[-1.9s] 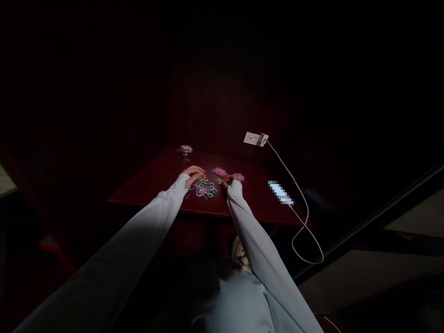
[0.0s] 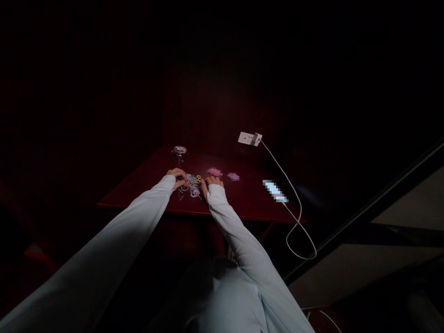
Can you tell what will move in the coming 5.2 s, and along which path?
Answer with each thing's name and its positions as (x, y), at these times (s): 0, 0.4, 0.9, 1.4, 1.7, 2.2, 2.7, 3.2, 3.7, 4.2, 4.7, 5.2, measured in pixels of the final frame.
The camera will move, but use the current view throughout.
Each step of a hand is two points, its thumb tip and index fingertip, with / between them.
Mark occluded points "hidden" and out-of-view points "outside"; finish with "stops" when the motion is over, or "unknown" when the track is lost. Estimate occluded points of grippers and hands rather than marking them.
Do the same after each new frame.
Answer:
right hand: (201, 181)/(202, 183) (202, 181)/(202, 184) (202, 181)/(201, 185) (202, 181)/(201, 185) (202, 181)/(201, 185) (201, 181)/(201, 185) (201, 181)/(200, 186) (202, 182)/(201, 186) (195, 187)/(191, 181) (195, 187)/(191, 185) stops

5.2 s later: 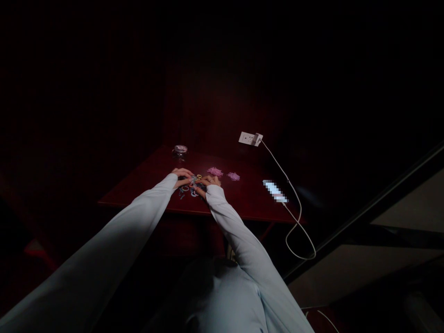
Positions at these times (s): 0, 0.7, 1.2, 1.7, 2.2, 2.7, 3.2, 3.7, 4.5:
small purple hair tie: (193, 179) (204, 180) (226, 177) hidden hidden hidden hidden hidden hidden
left hand: (193, 180)/(190, 181) (195, 175)/(190, 178) (194, 176)/(187, 177) (196, 177)/(190, 177) (198, 177)/(190, 177) (200, 178)/(192, 178) (201, 177)/(195, 176) (199, 178)/(194, 172) (198, 176)/(196, 171)
right hand: (192, 186)/(193, 184) (201, 181)/(201, 182) (222, 179)/(223, 180) (220, 180)/(222, 180) (220, 181)/(222, 181) (197, 179)/(196, 174) (196, 180)/(197, 177) stops

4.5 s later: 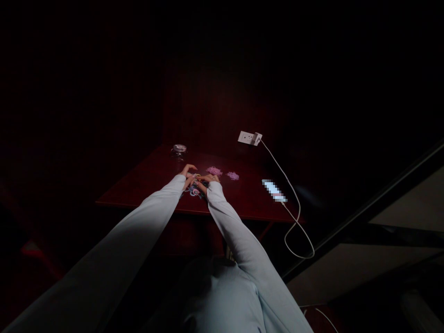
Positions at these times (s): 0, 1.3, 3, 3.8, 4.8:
small purple hair tie: (197, 179) (228, 176) hidden hidden hidden
right hand: (195, 181)/(195, 178) (226, 177)/(225, 180) (209, 178)/(209, 184) (198, 183)/(198, 186) (198, 182)/(198, 186)

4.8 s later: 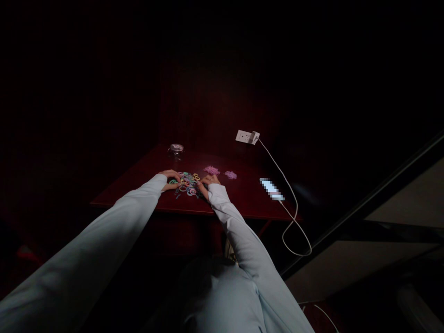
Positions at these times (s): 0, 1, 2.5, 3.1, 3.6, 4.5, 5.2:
small purple hair tie: hidden (180, 176) (188, 179) (221, 174) (221, 176) hidden hidden
left hand: (180, 184)/(179, 183) (181, 177)/(179, 179) (187, 178)/(184, 179) (183, 173)/(181, 176) (181, 174)/(181, 177) (169, 174)/(166, 175) (182, 184)/(180, 182)
right hand: (196, 182)/(196, 186) (196, 181)/(196, 186) (186, 182)/(188, 184) (218, 173)/(218, 176) (219, 177)/(220, 179) stops

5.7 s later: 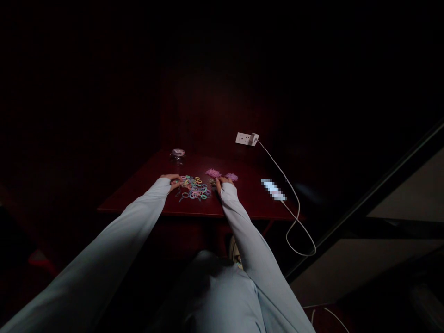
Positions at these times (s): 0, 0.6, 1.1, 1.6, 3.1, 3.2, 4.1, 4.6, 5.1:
small purple hair tie: (182, 179) (188, 177) (199, 179) (222, 177) hidden hidden hidden hidden hidden
small purple hair tie: hidden hidden hidden hidden hidden hidden hidden (186, 179) (198, 177)
left hand: (183, 182)/(181, 183) (190, 175)/(186, 177) (199, 180)/(196, 181) (198, 180)/(196, 180) (179, 178)/(180, 178) (178, 180)/(180, 180) (186, 185)/(182, 186) (186, 180)/(184, 182) (198, 178)/(194, 181)
right hand: (217, 179)/(215, 180) (196, 182)/(196, 180) (200, 181)/(200, 182) (221, 176)/(219, 178) (225, 175)/(221, 180) (226, 176)/(222, 180) (226, 175)/(221, 182) (220, 177)/(217, 183) (201, 178)/(198, 177)

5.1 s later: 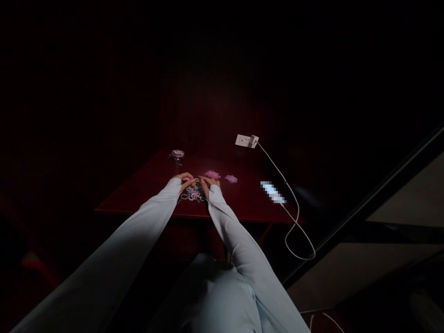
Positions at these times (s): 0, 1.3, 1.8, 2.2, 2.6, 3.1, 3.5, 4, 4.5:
small purple hair tie: (197, 179) (218, 178) (220, 180) (229, 177) hidden hidden hidden hidden hidden
right hand: (200, 180)/(197, 178) (217, 174)/(216, 179) (219, 180)/(219, 182) (226, 175)/(223, 179) (198, 184)/(197, 182) (197, 186)/(199, 182) stops

